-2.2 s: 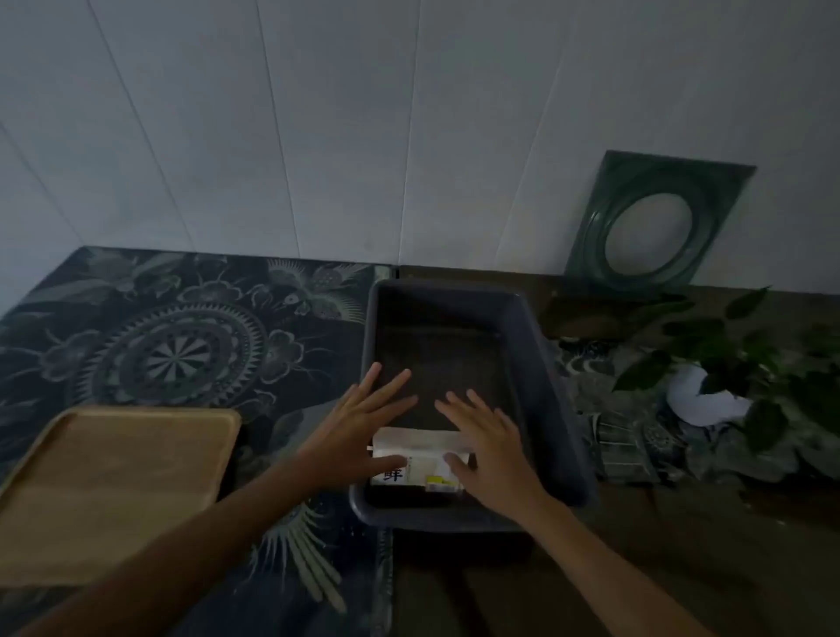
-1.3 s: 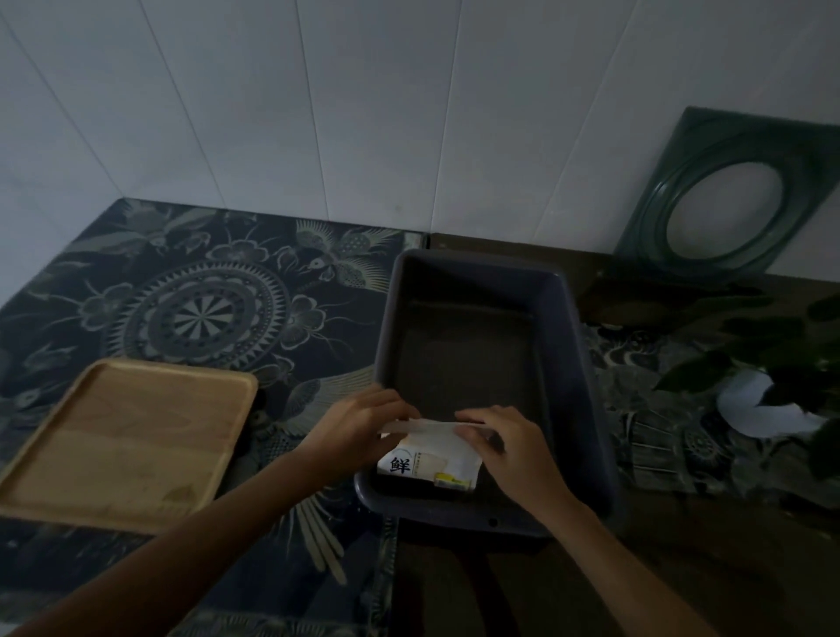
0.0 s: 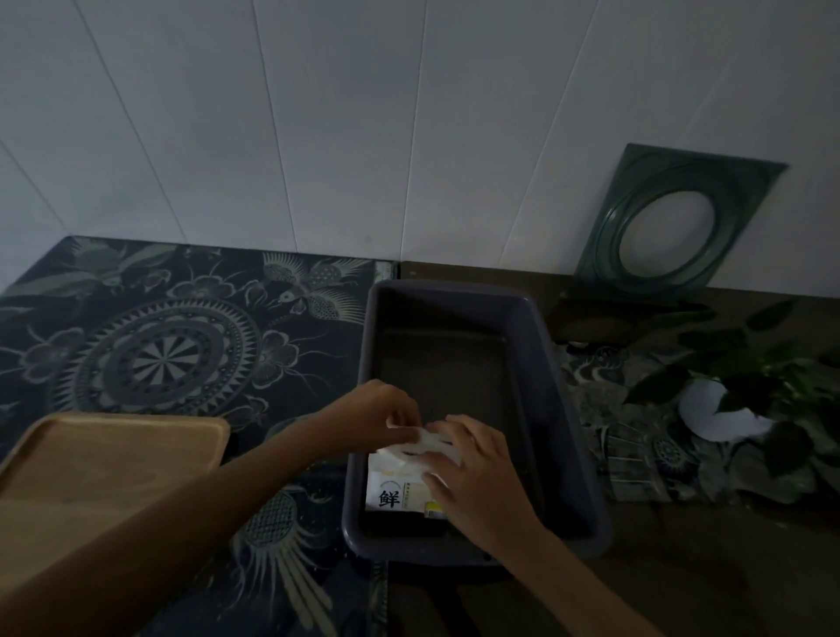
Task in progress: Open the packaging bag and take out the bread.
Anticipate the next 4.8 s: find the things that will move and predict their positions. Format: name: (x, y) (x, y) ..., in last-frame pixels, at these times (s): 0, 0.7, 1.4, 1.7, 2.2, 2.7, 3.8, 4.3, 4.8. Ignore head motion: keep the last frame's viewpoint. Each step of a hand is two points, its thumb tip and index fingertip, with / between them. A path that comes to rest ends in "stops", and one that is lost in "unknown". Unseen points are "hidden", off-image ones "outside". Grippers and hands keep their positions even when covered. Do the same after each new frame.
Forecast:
white paper bread bag: (404, 478) (410, 468) (416, 476) (408, 476) (408, 477) (406, 484) (410, 484) (423, 486) (422, 469)
slice of brown bread: hidden hidden hidden hidden hidden hidden hidden (452, 452) (487, 372)
left hand: (417, 430)/(417, 430) (407, 399)/(407, 398) (404, 396)/(403, 396) (412, 412)/(412, 412) (411, 418)/(413, 412) (401, 417)/(409, 407) (409, 408)/(407, 394) (398, 409)/(413, 395) (430, 395)/(436, 323)
right hand: (431, 479)/(426, 458) (440, 520)/(438, 519) (453, 535)/(448, 525) (447, 511)/(430, 478) (401, 490)/(402, 433) (399, 490)/(399, 442) (422, 458)/(422, 410) (448, 428)/(456, 378) (503, 350)/(501, 297)

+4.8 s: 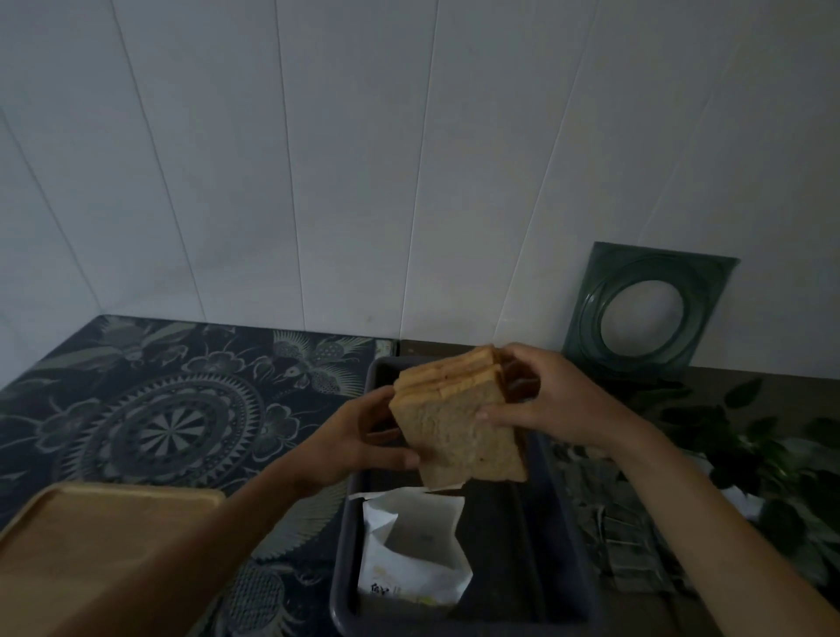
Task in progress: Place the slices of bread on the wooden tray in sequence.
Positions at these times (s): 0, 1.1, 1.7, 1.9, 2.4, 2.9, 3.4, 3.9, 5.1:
slice of brown bread: (459, 433) (159, 491) (68, 575) (81, 598) (95, 619) (100, 614) (99, 615) (106, 614) outside
left hand: (416, 457)/(422, 394) (138, 491)/(168, 464) (45, 589)/(68, 583) (50, 629)/(74, 629) outside outside (15, 608)/(30, 615) (67, 600)/(82, 617) outside
right hand: (475, 416)/(475, 371) (207, 472)/(227, 451) (113, 544)/(127, 537) (112, 555)/(130, 556) (107, 568)/(131, 565) (106, 564)/(122, 564) (159, 557)/(191, 544) (114, 608)/(139, 597) (3, 595)/(37, 579)

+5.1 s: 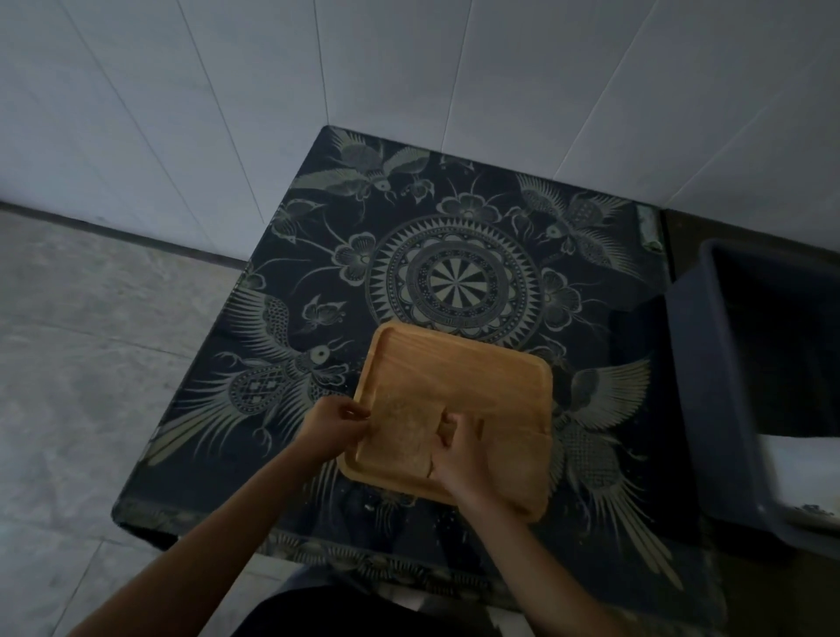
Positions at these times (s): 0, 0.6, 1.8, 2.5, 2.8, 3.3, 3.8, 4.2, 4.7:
slice of brown bread: (514, 466) (514, 466) (512, 462) (516, 455) (516, 414) (463, 366) (420, 363) (410, 362) (408, 367)
left hand: (368, 427)/(367, 423) (352, 434)/(357, 440) (484, 463)/(480, 451) (484, 453)/(498, 427) (499, 405)/(512, 380) (441, 345)/(449, 310) (401, 342)/(401, 324) (388, 339)/(386, 329) (374, 341)/(392, 343)
right hand: (429, 428)/(438, 416) (425, 435)/(435, 421) (544, 455)/(544, 462) (527, 466)/(539, 451) (532, 442)/(533, 427) (497, 346)/(492, 325) (460, 349)/(455, 336) (446, 346)/(447, 338) (445, 358)/(447, 349)

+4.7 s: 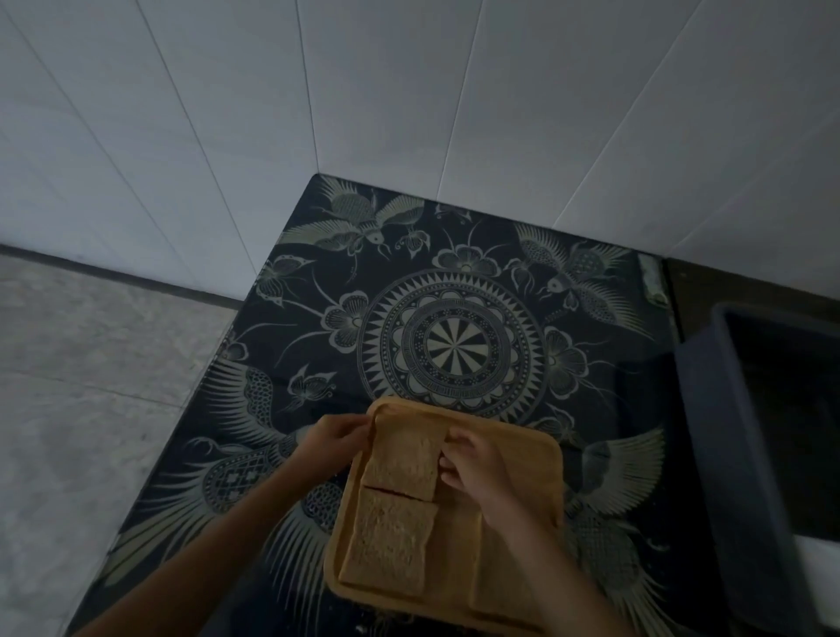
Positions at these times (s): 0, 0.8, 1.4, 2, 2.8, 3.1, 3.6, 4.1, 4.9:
slice of brown bread: (505, 578) (505, 578) (505, 578) (505, 578) (505, 578) (505, 578) (505, 578) (520, 576) (523, 572)
left hand: (366, 431)/(387, 434) (370, 477)/(385, 470) (374, 481)/(376, 462) (369, 490)/(387, 473) (369, 491)/(383, 480) (371, 491)/(380, 480) (438, 505)/(441, 482) (485, 559)/(478, 544) (486, 560)/(479, 544)
right hand: (445, 444)/(447, 430) (437, 502)/(433, 483) (432, 501)/(431, 474) (430, 501)/(428, 475) (429, 503)/(426, 475) (429, 501)/(429, 474) (518, 503)/(517, 480) (552, 564)/(549, 549) (546, 568)/(545, 563)

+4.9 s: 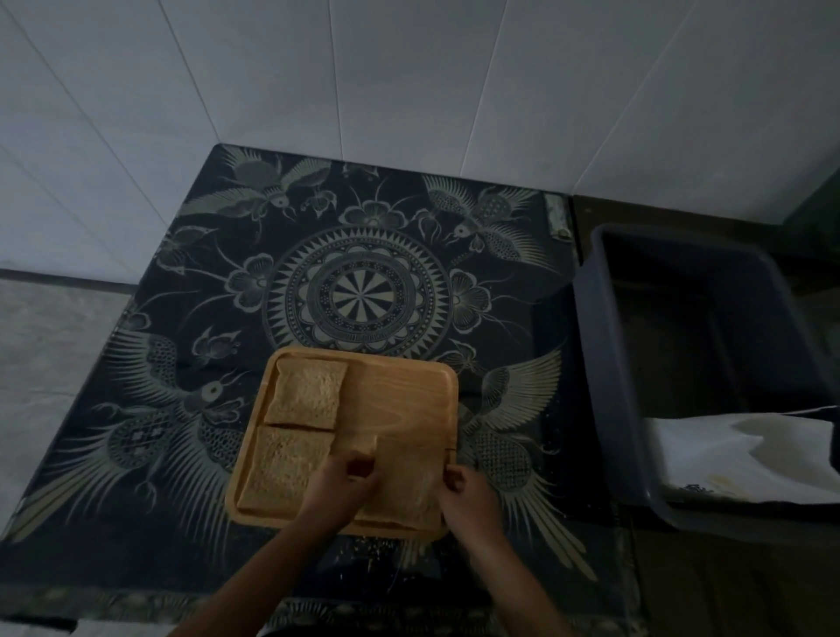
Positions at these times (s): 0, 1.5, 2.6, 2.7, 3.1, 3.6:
slice of brown bread: (406, 478) (411, 400) stops
left hand: (377, 475)/(374, 463) (372, 425)/(371, 414) (375, 434)/(378, 419) (374, 434)/(378, 421) (371, 436)/(367, 419) (368, 437)/(373, 420)
right hand: (430, 474)/(430, 471) (431, 447)/(445, 429) (434, 448)/(442, 426) (432, 447)/(441, 426) (431, 444)/(444, 423) (438, 448)/(443, 431)

